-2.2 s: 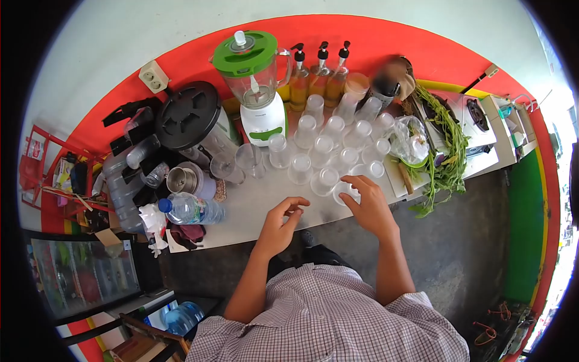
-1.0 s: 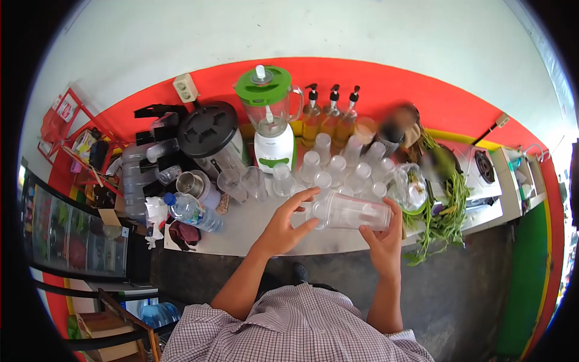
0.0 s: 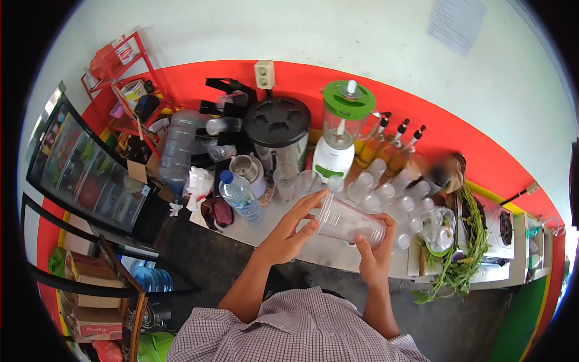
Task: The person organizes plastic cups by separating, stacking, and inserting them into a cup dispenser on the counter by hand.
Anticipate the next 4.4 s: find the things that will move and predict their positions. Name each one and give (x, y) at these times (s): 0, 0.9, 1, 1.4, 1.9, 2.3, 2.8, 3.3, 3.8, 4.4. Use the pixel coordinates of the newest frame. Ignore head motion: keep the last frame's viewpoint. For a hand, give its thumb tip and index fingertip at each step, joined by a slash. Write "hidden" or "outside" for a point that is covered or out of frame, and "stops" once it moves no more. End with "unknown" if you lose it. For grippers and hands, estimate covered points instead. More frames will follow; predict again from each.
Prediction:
stack of clear plastic cups: (351, 223) (225, 150) (219, 144) (209, 135) (210, 121) (215, 123) (222, 125) stops
left hand: (321, 225)/(324, 191) (191, 161)/(196, 143) (189, 156)/(191, 139) (190, 141)/(192, 126) (200, 134)/(199, 122) (202, 136)/(203, 126) (202, 137)/(203, 126) (190, 140)/(190, 131) (184, 164)/(187, 159) (338, 234)/(345, 230)
right hand: (357, 235)/(375, 216) (229, 165)/(240, 131) (219, 156)/(231, 125) (199, 146)/(199, 119) (204, 131)/(206, 109) (209, 134)/(203, 115) (215, 133)/(209, 118) (206, 138)/(212, 116) (225, 176)/(231, 146) (356, 256)/(362, 235)

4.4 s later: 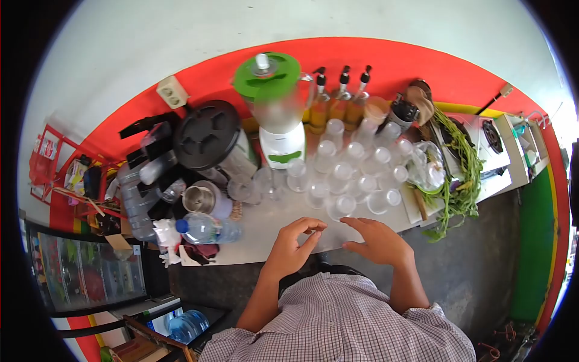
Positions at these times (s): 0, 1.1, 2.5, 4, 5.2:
stack of clear plastic cups: (342, 206) (342, 207) (275, 213) (124, 158) (131, 145)
left hand: (317, 234)/(323, 226) (337, 229)/(333, 208) (241, 236)/(227, 196) (122, 161)/(122, 156) (138, 144)/(150, 139)
right hand: (346, 246)/(345, 218) (343, 218)/(343, 191) (286, 219)/(299, 184) (129, 177)/(119, 146) (137, 161)/(124, 144)

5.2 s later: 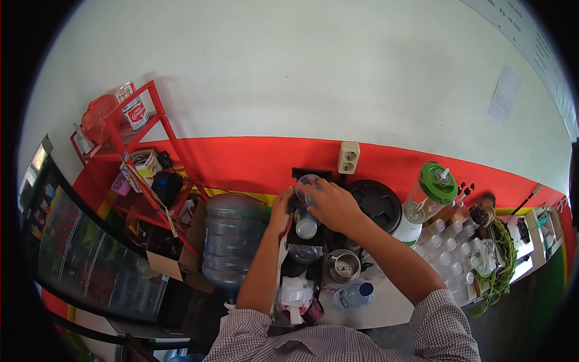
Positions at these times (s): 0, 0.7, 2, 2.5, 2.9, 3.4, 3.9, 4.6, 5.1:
stack of clear plastic cups: (462, 280) (462, 280) (462, 280) (462, 280) (460, 281) (465, 285) (469, 282) (466, 275) (429, 282)
left hand: (288, 188)/(299, 188) (290, 197)/(299, 193) (466, 274)/(467, 265) (465, 291)/(465, 279) (455, 295)/(455, 283) (452, 291)/(449, 279) (466, 289)/(461, 270) (465, 275)/(459, 259) (430, 294)/(416, 270)
right hand: (313, 210)/(306, 186) (306, 197)/(306, 185) (456, 289)/(456, 272) (473, 286)/(480, 269) (461, 289)/(469, 271) (472, 285)/(476, 276) (478, 283)/(475, 277) (478, 268)/(473, 268) (445, 276)/(437, 268)

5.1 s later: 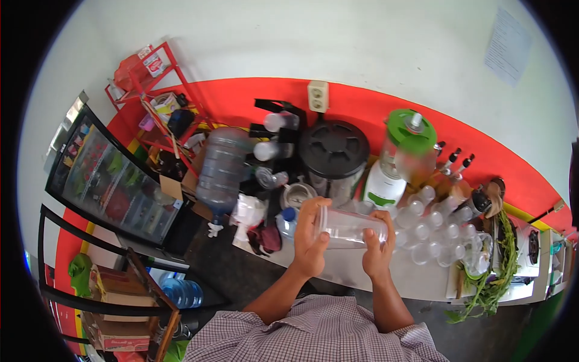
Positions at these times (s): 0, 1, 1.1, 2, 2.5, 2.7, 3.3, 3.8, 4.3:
stack of clear plastic cups: (351, 229) (270, 170) (266, 164) (268, 147) (269, 146) (270, 147) stops
left hand: (327, 234)/(325, 202) (244, 172)/(247, 155) (244, 170)/(244, 152) (246, 174)/(247, 154) (246, 174)/(248, 156) (246, 175)/(247, 155) (260, 190)/(266, 170) (370, 239)/(382, 222) (390, 250)/(394, 230)
right hand: (367, 227)/(370, 219) (263, 186)/(275, 159) (258, 181)/(263, 153) (269, 165)/(254, 146) (268, 162)/(255, 147) (270, 163)/(259, 143) (304, 214)/(318, 179) (413, 269)/(426, 248) (415, 286)/(422, 266)

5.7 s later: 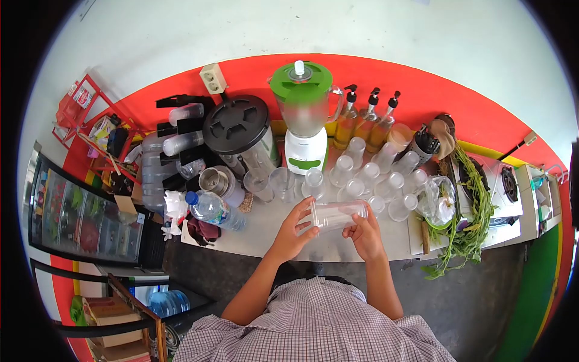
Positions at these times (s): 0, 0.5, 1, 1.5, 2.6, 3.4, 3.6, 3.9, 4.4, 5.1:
stack of clear plastic cups: (338, 215) (327, 206) (310, 215) (206, 214) (175, 151) (168, 142) (176, 139) (177, 139) (179, 144) (179, 144)
left hand: (319, 229)/(310, 198) (300, 225)/(308, 176) (261, 232)/(276, 184) (162, 244)/(163, 194) (160, 167)/(158, 150) (161, 165)/(159, 150) (160, 165)/(160, 152) (161, 165)/(161, 153) (150, 177)/(152, 171) (272, 210)/(284, 195)
right hand: (354, 215)/(355, 202) (352, 191)/(350, 195) (328, 208)/(330, 196) (213, 214)/(226, 182) (171, 169)/(168, 144) (163, 158)/(153, 140) (171, 152)/(161, 139) (167, 149)/(168, 141) (168, 175)/(189, 156) (316, 212)/(335, 203)

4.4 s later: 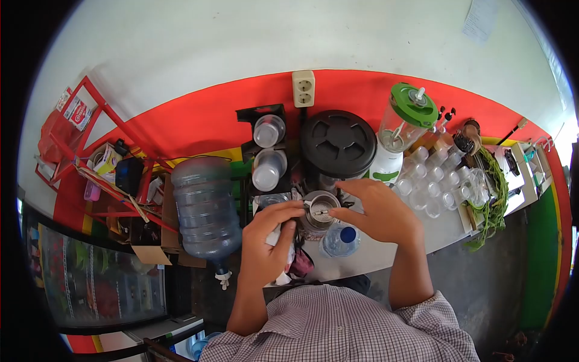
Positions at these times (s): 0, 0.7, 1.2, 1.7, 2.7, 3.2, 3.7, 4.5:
stack of clear plastic cups: (405, 190) (405, 190) (404, 189) (427, 181) (462, 187) (459, 192) (448, 194) (339, 213)
left hand: (293, 225)/(299, 214) (422, 221)/(426, 206) (407, 225)/(402, 212) (415, 219)/(410, 206) (454, 186)/(443, 168) (446, 185)/(439, 173) (446, 199)/(425, 176) (314, 238)/(289, 205)
right hand: (334, 215)/(344, 185) (438, 214)/(438, 204) (403, 202)/(401, 176) (427, 190)/(429, 165) (466, 182)/(463, 181) (462, 192)/(463, 184) (454, 195)/(448, 181) (367, 215)/(357, 180)

